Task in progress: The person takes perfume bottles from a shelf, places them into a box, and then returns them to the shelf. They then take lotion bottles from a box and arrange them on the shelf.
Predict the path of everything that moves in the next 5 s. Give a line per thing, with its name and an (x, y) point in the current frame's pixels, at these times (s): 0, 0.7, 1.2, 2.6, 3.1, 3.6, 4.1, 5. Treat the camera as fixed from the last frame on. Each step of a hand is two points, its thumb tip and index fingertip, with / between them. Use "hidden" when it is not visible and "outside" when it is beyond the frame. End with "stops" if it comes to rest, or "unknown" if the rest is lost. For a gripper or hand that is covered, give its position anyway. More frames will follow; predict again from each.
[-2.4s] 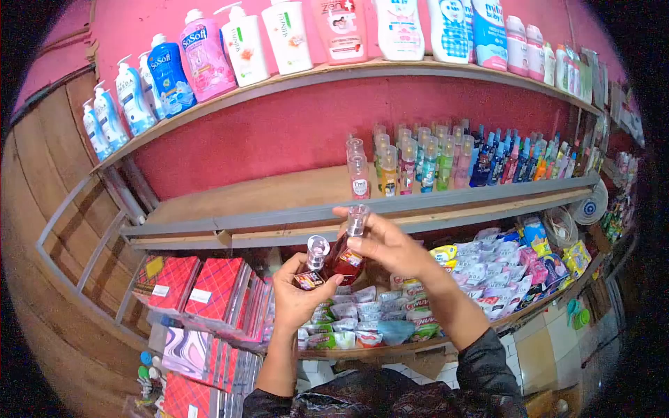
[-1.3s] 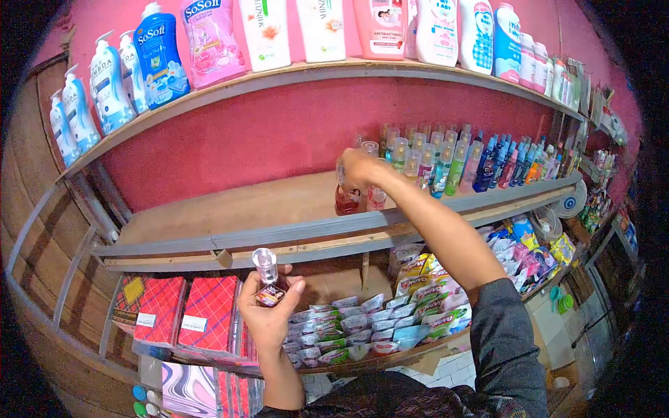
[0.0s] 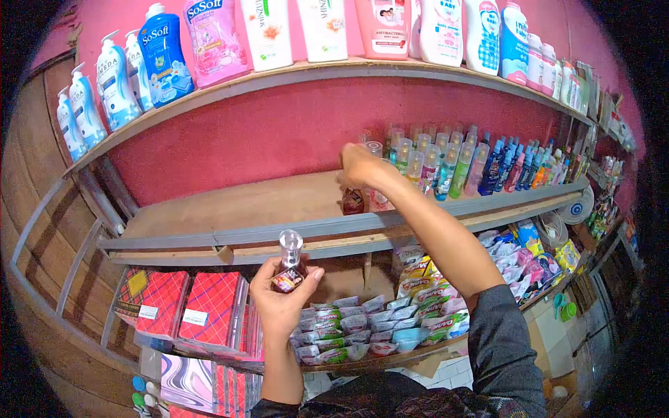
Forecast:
red perfume bottle with clear cap: (289, 270) (306, 232) (330, 155) (346, 181) (345, 184) (347, 181) (347, 181) hidden
left hand: (318, 270)/(302, 260) (330, 243)/(307, 229) (279, 305)/(260, 290) (305, 321)/(296, 306) (312, 321)/(303, 306) (314, 318)/(305, 305) (370, 324)/(370, 310) (456, 386)/(457, 378)
right hand: (337, 178)/(346, 167) (314, 225)/(310, 213) (331, 144)/(336, 131) (342, 157)/(352, 143) (345, 183)/(352, 170) (346, 171)/(351, 156) (463, 296)/(465, 296) outside

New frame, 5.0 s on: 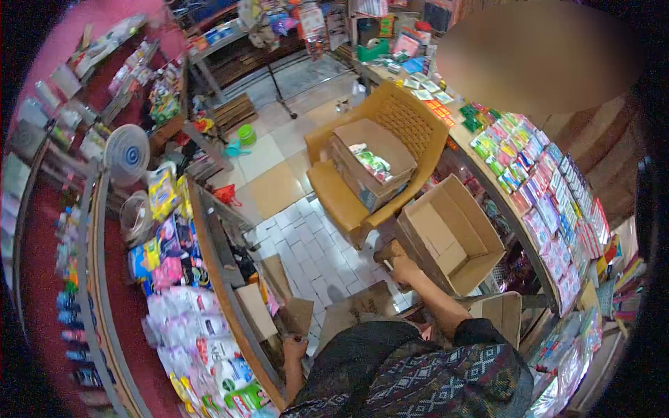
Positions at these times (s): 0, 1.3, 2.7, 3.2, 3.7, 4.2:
left hand: (306, 341)/(298, 337) (343, 163)/(341, 162) (386, 149)/(392, 146) (380, 185)/(382, 186) (380, 200)/(384, 194) (388, 181)/(390, 175)
right hand: (393, 274)/(396, 269) (383, 191)/(388, 175) (387, 156)/(401, 150) (394, 171)/(399, 175) stops

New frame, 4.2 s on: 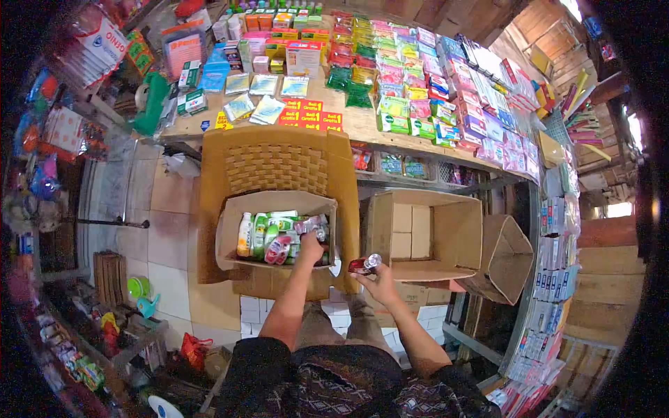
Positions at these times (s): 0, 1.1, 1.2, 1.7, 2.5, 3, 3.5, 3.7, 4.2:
red perfume bottle with clear cap: (364, 265) outside outside outside outside outside outside outside outside
red perfume bottle with clear cap: (319, 235) outside outside outside outside outside outside outside outside
left hand: (325, 246)/(318, 234) outside outside outside outside outside outside outside outside
right hand: (354, 276)/(357, 267) outside outside outside outside outside outside outside outside

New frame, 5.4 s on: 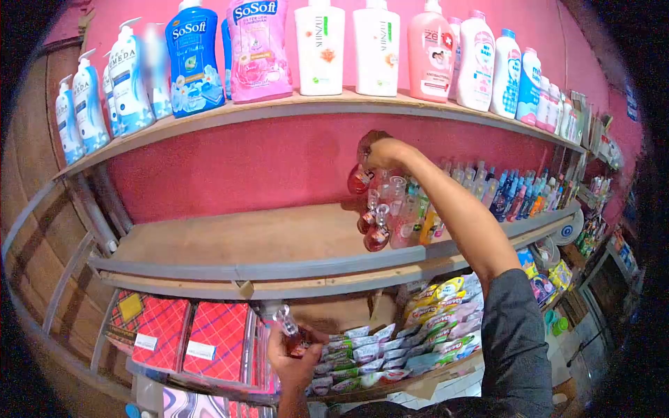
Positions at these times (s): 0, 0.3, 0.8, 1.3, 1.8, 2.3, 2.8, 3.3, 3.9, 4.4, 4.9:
red perfume bottle with clear cap: (362, 176) (361, 187) (360, 195) stops
red perfume bottle with clear cap: (295, 336) (299, 334) (306, 331) (311, 332) (312, 321) (345, 293) (348, 208) (361, 181) (359, 202) (359, 201) (358, 206)
left hand: (319, 342)/(299, 327) (320, 339)/(301, 321) (327, 339)/(307, 316) (333, 338)/(313, 317) (343, 326)/(309, 296) (382, 304)/(321, 250) (364, 238)/(310, 188) (319, 289)/(300, 265) (316, 299)/(299, 274) (316, 302)/(301, 277) (321, 306)/(306, 281)
right hand: (369, 173)/(372, 159) (366, 177)/(365, 169) (364, 183)/(363, 176) (364, 187)/(364, 182) (356, 171)/(359, 162) (357, 285)/(349, 273) (362, 191)/(359, 180) (367, 170)/(380, 166) (366, 193)/(370, 186) stops

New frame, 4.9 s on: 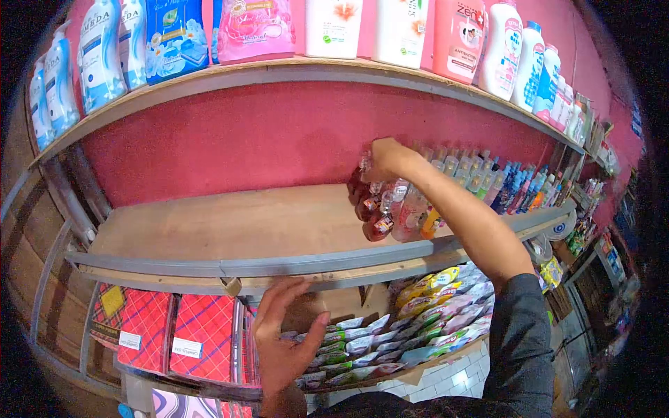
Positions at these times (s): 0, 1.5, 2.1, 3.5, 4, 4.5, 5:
left hand: (325, 316)/(306, 286) (388, 336)/(381, 314) (454, 398)/(457, 387) (500, 377)/(498, 373) (548, 408)/(547, 407) outside outside
right hand: (367, 180)/(380, 166) (489, 244)/(493, 251) outside outside outside outside outside

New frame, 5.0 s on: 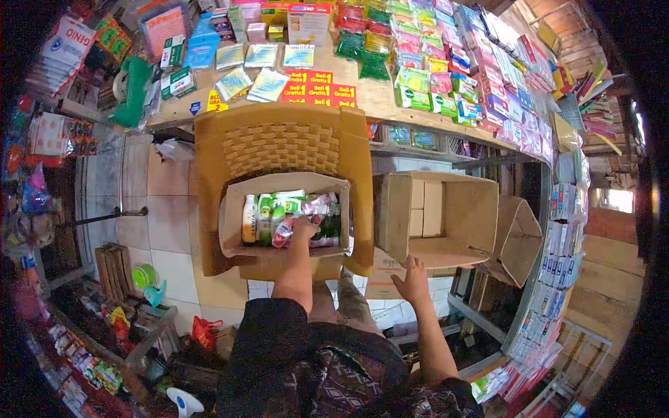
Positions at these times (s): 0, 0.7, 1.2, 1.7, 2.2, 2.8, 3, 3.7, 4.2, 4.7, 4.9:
green perfume bottle with clear cap: hidden (364, 246) (370, 264) (369, 270) (367, 266) (378, 255) (396, 278) (426, 381) outside outside outside
pair of green perfume bottles: (330, 225) (330, 225) (331, 221) (331, 218) (332, 214) (326, 245) (363, 325) outside outside outside outside
left hand: (320, 230)/(306, 222) (359, 260)/(353, 225) (333, 215)/(325, 198) (334, 217)/(331, 209) (331, 220)/(332, 215) (322, 247)/(317, 231) (358, 322)/(355, 305) (427, 416)/outside outside outside outside
right hand: (395, 278)/(408, 257) (364, 258)/(365, 247) (375, 269)/(379, 259) (372, 276)/(374, 265) (369, 274)/(372, 259) (389, 249)/(378, 242) (407, 264)/(376, 265) (427, 370)/(420, 388) outside outside outside

